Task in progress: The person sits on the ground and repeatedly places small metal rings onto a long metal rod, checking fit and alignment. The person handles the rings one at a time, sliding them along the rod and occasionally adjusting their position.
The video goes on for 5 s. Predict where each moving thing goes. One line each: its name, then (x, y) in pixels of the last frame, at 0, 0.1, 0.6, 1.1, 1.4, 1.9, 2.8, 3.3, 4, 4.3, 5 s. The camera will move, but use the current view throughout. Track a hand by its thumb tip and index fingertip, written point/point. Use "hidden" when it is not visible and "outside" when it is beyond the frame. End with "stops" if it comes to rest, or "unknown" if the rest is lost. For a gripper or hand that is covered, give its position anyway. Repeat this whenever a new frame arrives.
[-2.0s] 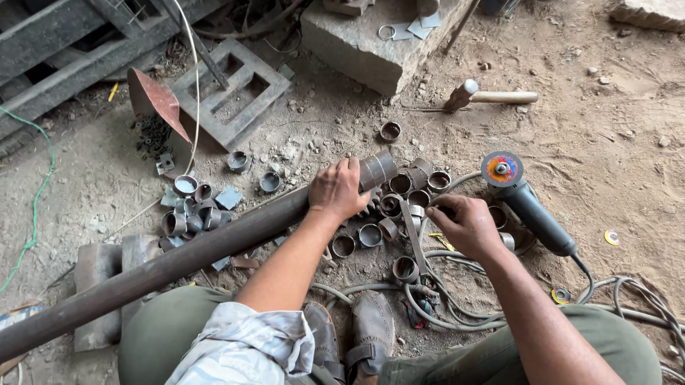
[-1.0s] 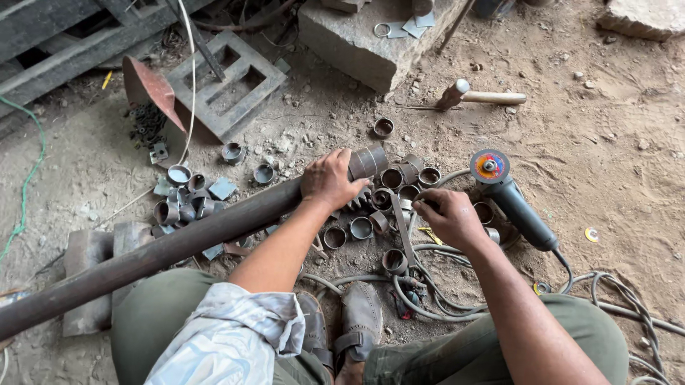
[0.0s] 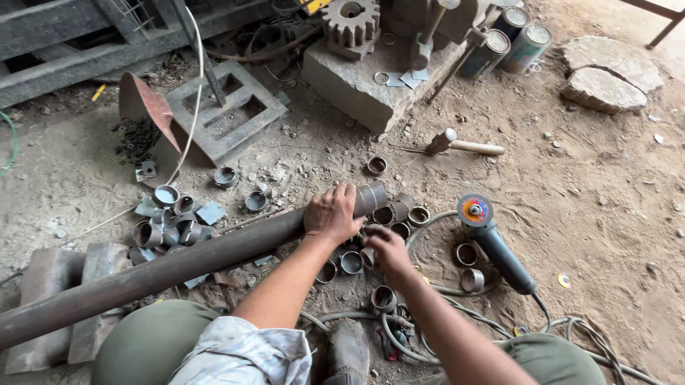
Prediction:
long dark metal pipe: (198, 260) (193, 262) (189, 264) (189, 263) (192, 262) (212, 256) (227, 252) (213, 264) (209, 263) (222, 254) (223, 252)
left hand: (362, 223)/(348, 185) (361, 226)/(349, 184) (297, 243)/(296, 220) (292, 232)/(290, 214) (296, 230)/(293, 207) (307, 234)/(299, 202) (303, 230)/(301, 203) (315, 242)/(302, 207) (373, 220)/(354, 196) stops
right hand: (370, 232)/(366, 225) (363, 235)/(356, 229) (364, 205)/(355, 216) (359, 202)/(356, 216) (359, 200)/(357, 215) (360, 200)/(357, 210) (361, 194)/(355, 205) (368, 260)/(373, 255) (437, 238)/(440, 231) (434, 233)/(436, 230) (431, 233)/(434, 229)

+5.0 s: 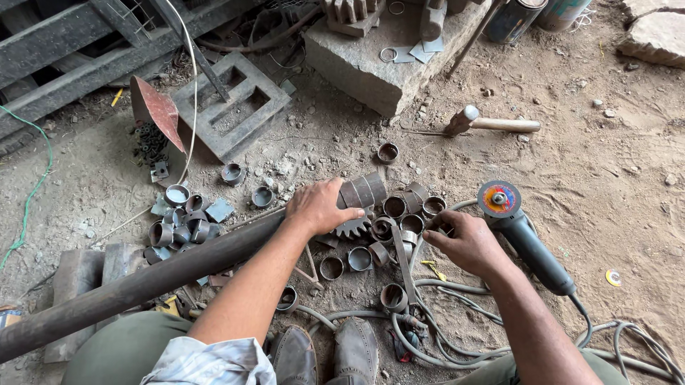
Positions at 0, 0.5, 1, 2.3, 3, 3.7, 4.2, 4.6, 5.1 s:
left hand: (363, 216)/(341, 195) (360, 217)/(342, 190) (362, 222)/(340, 178) (364, 214)/(342, 180) (365, 212)/(343, 182) (362, 223)/(340, 182) (357, 218)/(342, 184) (361, 219)/(343, 183) (363, 217)/(341, 192)

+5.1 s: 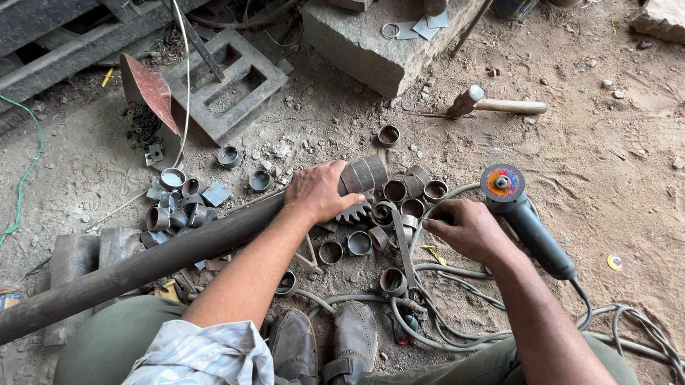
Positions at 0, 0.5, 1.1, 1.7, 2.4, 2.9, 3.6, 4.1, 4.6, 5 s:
long dark metal pipe: (198, 244) (198, 243) (199, 243) (199, 243) (198, 245) (175, 266) (158, 274) (164, 264) (176, 257) (172, 256)
small white chalk piece: (424, 220) (425, 220) (425, 221) (425, 221) (428, 227) (441, 216) (487, 177) (431, 173) (399, 164) (389, 170)
left hand: (363, 201)/(341, 175) (359, 204)/(338, 165) (361, 202)/(341, 165) (362, 202)/(341, 170) (361, 203)/(340, 166) (350, 226)/(333, 164) (219, 263)/(216, 230) (199, 275)/(192, 225) (176, 275)/(175, 228) (158, 273)/(172, 230)
right hand: (426, 225)/(431, 220) (426, 224)/(430, 220) (426, 225)/(430, 220) (427, 226)/(431, 223) (429, 230)/(431, 220) (447, 250)/(435, 240) (482, 199)/(488, 168) (423, 186)/(427, 167) (396, 173)/(398, 156) (390, 173)/(392, 162)

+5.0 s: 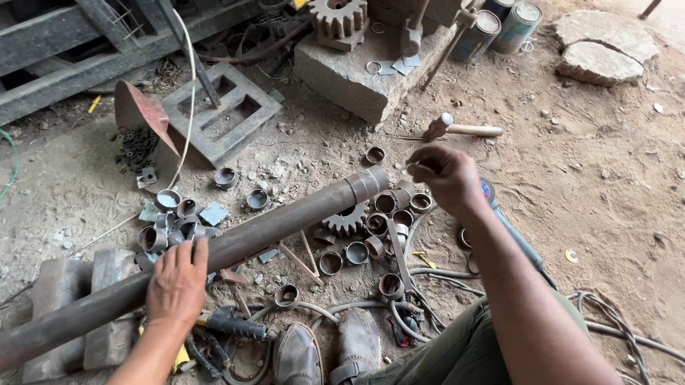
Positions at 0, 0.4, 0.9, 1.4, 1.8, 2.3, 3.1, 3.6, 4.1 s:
long dark metal pipe: (198, 260) (196, 261) (193, 263) (182, 264) (177, 268) (172, 269) (166, 272) (163, 278) (158, 281)
small white chalk piece: (407, 167) (377, 169) (357, 178) (335, 181) (331, 183) (331, 180) (331, 182) (332, 187) (333, 189)
left hand: (184, 278)/(198, 236) (193, 280)/(194, 239) stops
right hand: (408, 169)/(408, 161) (380, 170)/(377, 160) (361, 178)/(356, 171) (337, 181)/(332, 172) (334, 182)/(328, 176) (331, 184)/(327, 174) (329, 183)/(328, 178) (331, 187)/(329, 182) (332, 188)/(331, 184)

